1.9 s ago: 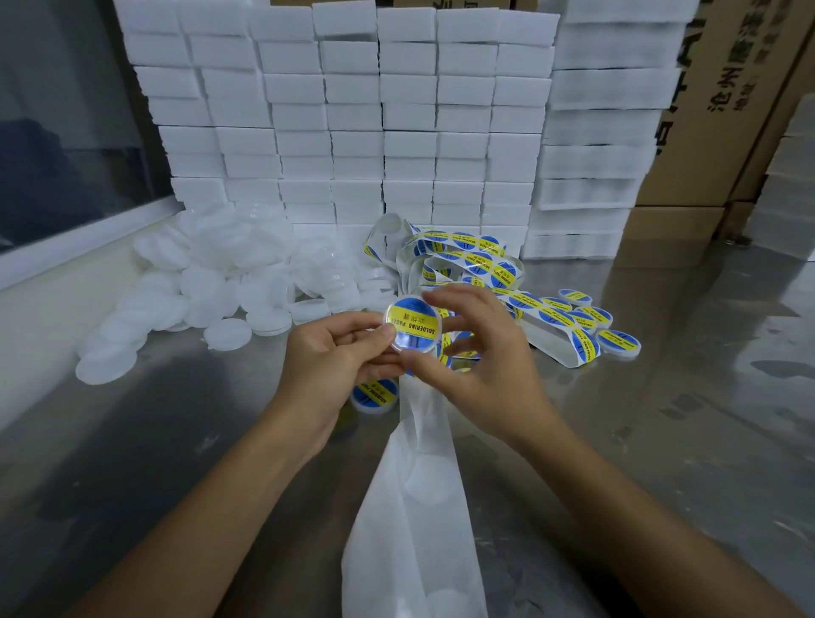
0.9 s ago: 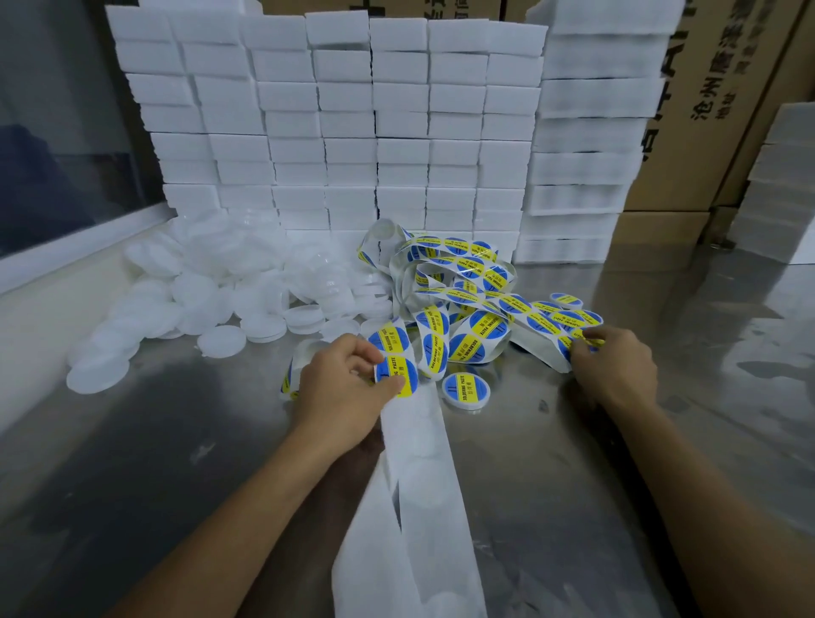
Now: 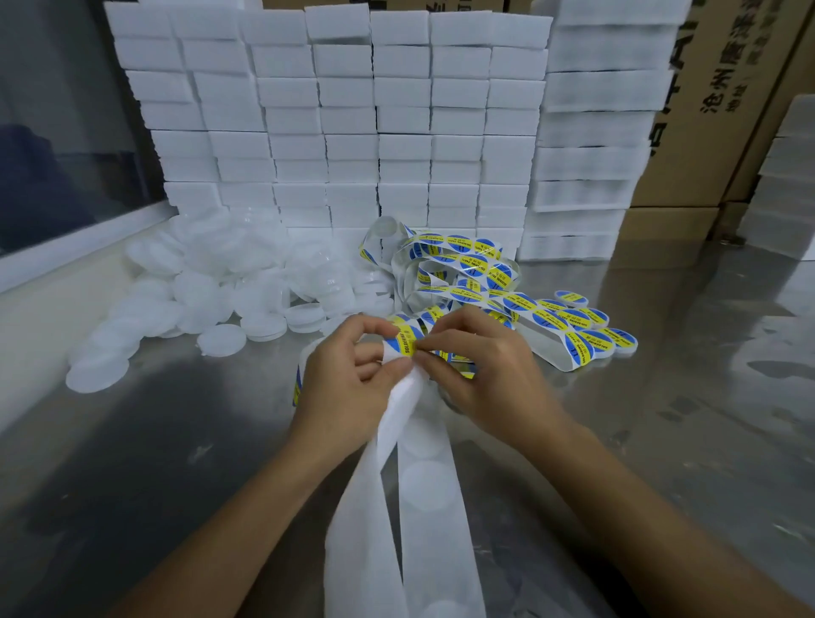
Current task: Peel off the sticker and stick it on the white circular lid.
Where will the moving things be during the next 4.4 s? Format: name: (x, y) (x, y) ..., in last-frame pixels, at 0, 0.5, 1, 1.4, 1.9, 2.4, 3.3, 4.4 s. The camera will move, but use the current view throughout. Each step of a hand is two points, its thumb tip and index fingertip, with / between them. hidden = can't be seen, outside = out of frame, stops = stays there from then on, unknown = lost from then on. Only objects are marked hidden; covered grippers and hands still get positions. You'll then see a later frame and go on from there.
round blue-yellow sticker: (402, 338) (404, 343) (402, 341) (453, 312) (449, 296) (456, 298) (440, 272) (464, 292)
white round lid: (98, 372) (98, 372) (98, 372) (98, 372) (154, 367) (194, 363) (392, 322) (377, 312)
left hand: (410, 359)/(401, 338) (397, 357)/(404, 334) (397, 356)/(401, 338) (405, 355)/(384, 349) (173, 370)/(108, 351) (205, 365)/(196, 381) (407, 345)/(391, 320) (367, 327)/(367, 309)
right hand: (420, 353)/(417, 344) (419, 353)/(421, 357) (420, 353)/(413, 355) (467, 319)/(465, 325) (470, 311)/(470, 295) (476, 303)/(478, 294) (430, 314)/(446, 282) (479, 296)/(481, 290)

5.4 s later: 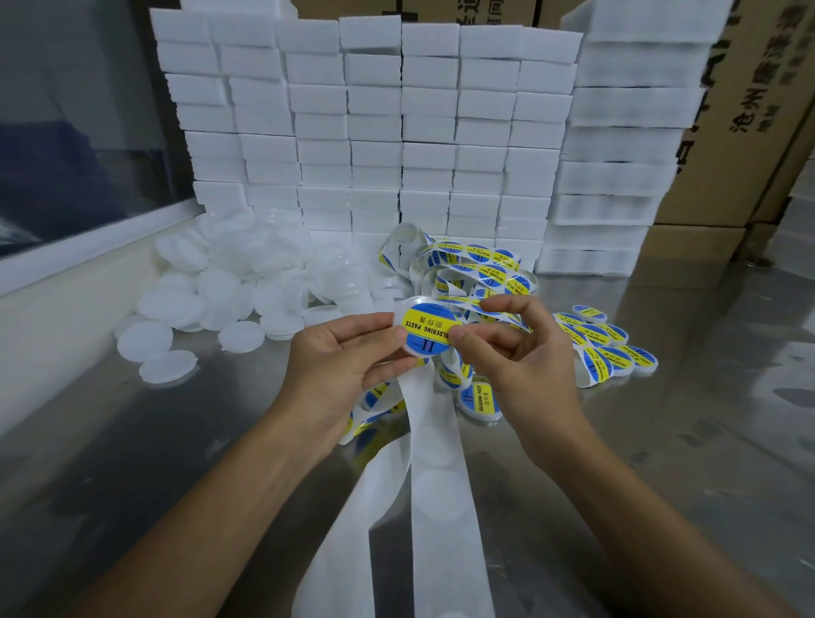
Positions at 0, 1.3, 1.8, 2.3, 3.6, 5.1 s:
long backing strip of stickers: (419, 382) (419, 382) (419, 382) (419, 382) (419, 382) (402, 376)
round blue-yellow sticker: (429, 327) (435, 333) (437, 326) (439, 339) (444, 357) (627, 353)
white round lid: (425, 327) (432, 333) (434, 328) (436, 340) (444, 357) (627, 354)
left hand: (402, 332)/(396, 321) (420, 341)/(411, 325) (430, 350)/(428, 310) (433, 359)/(436, 315) (423, 347)/(435, 325) (395, 375)/(390, 354)
right hand: (451, 330)/(479, 310) (451, 338)/(478, 324) (440, 338)/(444, 315) (445, 332)/(456, 330) (459, 333)/(472, 352) (612, 349)/(614, 343)

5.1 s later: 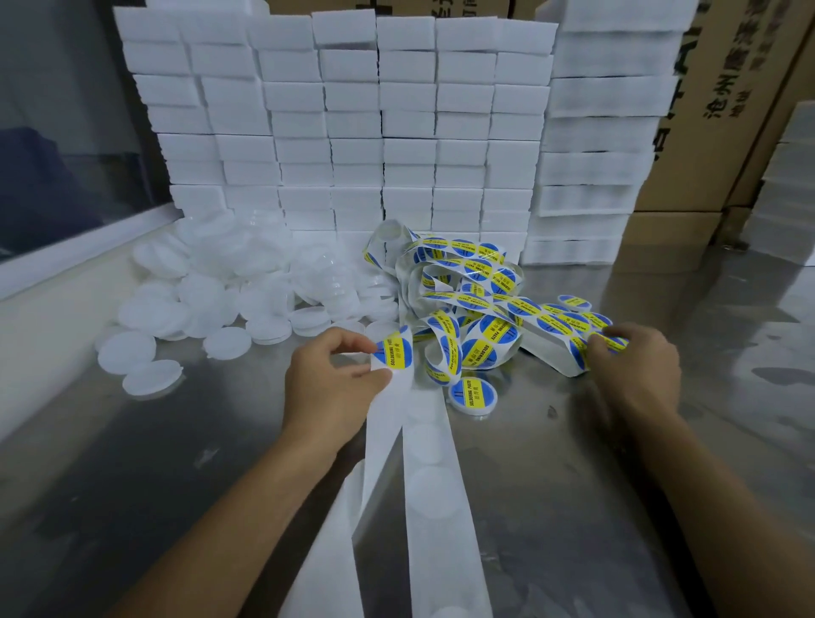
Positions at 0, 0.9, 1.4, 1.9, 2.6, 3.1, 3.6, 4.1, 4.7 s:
long backing strip of stickers: (391, 376) (409, 375) (403, 354) (411, 382) stops
round blue-yellow sticker: (393, 352) (415, 340) (485, 301) (478, 286) (479, 289) (447, 279) (451, 277) (428, 315) (419, 326)
white round lid: (228, 343) (228, 343) (228, 343) (228, 343) (278, 349) (415, 335) (420, 329) (413, 327) (414, 325)
left hand: (385, 375)/(378, 354) (418, 358)/(401, 323) (381, 322)/(371, 335) (263, 369)/(246, 369) (300, 351)/(268, 334) (427, 356)/(409, 318) (401, 338)/(399, 322) (395, 340)/(387, 328) (401, 339)/(391, 330)
right hand: (597, 337)/(599, 332) (429, 355)/(429, 355) (503, 311)/(498, 319) (494, 303)/(497, 294) (490, 302)/(496, 299) (426, 343)/(454, 297) (435, 333)/(461, 296) (450, 321)/(449, 321) (439, 329)/(441, 325)

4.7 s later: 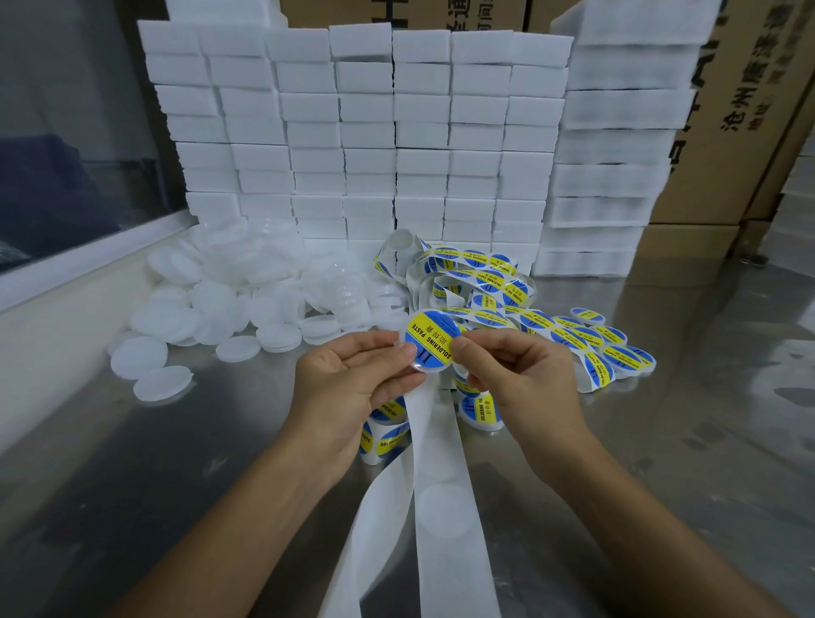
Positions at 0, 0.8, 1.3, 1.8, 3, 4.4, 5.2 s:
long backing strip of stickers: (424, 395) (424, 395) (424, 395) (424, 395) (424, 395) (414, 372) (433, 367)
round blue-yellow sticker: (432, 339) (444, 347) (451, 345) (458, 363) (433, 359) (582, 323) (596, 323)
white round lid: (429, 342) (441, 347) (450, 346) (456, 363) (434, 359) (582, 326) (596, 326)
round blue-yellow sticker: hidden hidden hidden hidden hidden (417, 349) (436, 331)
left hand: (413, 352)/(402, 343) (440, 372)/(429, 342) (446, 368)/(453, 324) (453, 373)/(466, 336) (412, 357)/(413, 332) (404, 378)/(404, 372) (417, 378)/(428, 334)
right hand: (452, 343)/(455, 339) (453, 341)/(466, 327) (457, 333)/(457, 343) (460, 338)/(465, 355) (442, 355)/(449, 334) (569, 332)/(574, 328) (451, 331)/(457, 328)

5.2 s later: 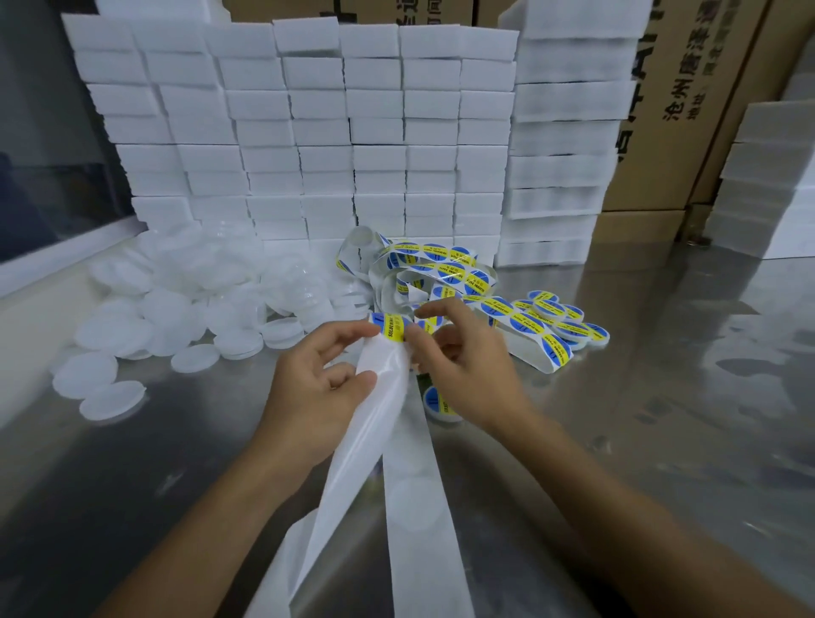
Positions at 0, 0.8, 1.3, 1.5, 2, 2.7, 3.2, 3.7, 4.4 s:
long backing strip of stickers: (385, 363) (390, 392) (387, 388) (385, 374) (376, 403) stops
round blue-yellow sticker: (392, 327) (399, 349) (388, 351) (413, 342) (448, 317) (441, 324) (439, 309) (439, 290) (426, 314)
white round lid: (297, 369) (297, 369) (297, 369) (297, 369) (297, 369) (301, 381) (360, 330) (394, 342) (381, 339)
left hand: (375, 375)/(382, 331) (385, 389)/(395, 329) (387, 366)/(375, 333) (376, 369)/(370, 340) (294, 359)/(307, 342) (314, 386)/(292, 380) (372, 358)/(345, 328) (390, 350)/(364, 313) (366, 352)/(362, 338)
right hand: (408, 326)/(414, 323) (401, 377)/(402, 342) (405, 359)/(400, 351) (424, 341)/(423, 345) (466, 321)/(458, 316) (458, 327)/(461, 311) (449, 320)/(453, 308) (413, 346)/(445, 293) (445, 317)/(445, 306)

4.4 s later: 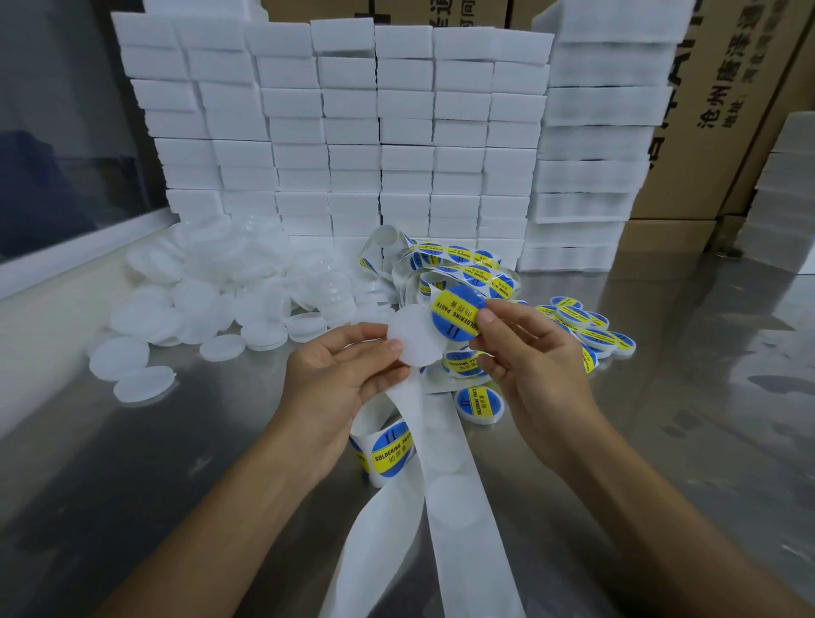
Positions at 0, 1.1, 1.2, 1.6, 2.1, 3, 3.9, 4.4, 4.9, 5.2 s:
long backing strip of stickers: (407, 395) (407, 395) (407, 395) (407, 395) (407, 395) (407, 395) (407, 395) (407, 395) (407, 376) (397, 377)
round blue-yellow sticker: (457, 313) (430, 341) (433, 343) (435, 341) (441, 343) (448, 378) (444, 357) (437, 352) (525, 319) (584, 308)
white round lid: (418, 335) (426, 341) (429, 343) (433, 341) (442, 345) (451, 378) (448, 357) (441, 351) (525, 319) (584, 309)
left hand: (395, 349)/(391, 335) (410, 350)/(401, 337) (413, 355)/(407, 334) (421, 361)/(416, 342) (437, 370)/(437, 321) (427, 366)/(447, 360) (427, 362)/(432, 343) (421, 353)/(419, 339) (426, 374)/(401, 348) (394, 388)/(395, 368)
right hand: (477, 317)/(477, 306) (447, 342)/(450, 329) (446, 343)/(452, 331) (444, 342)/(454, 346) (434, 339)/(448, 331) (453, 332)/(483, 357) (443, 352)/(449, 333) (414, 381)/(435, 315) (505, 326)/(531, 298) (567, 304)/(588, 301)

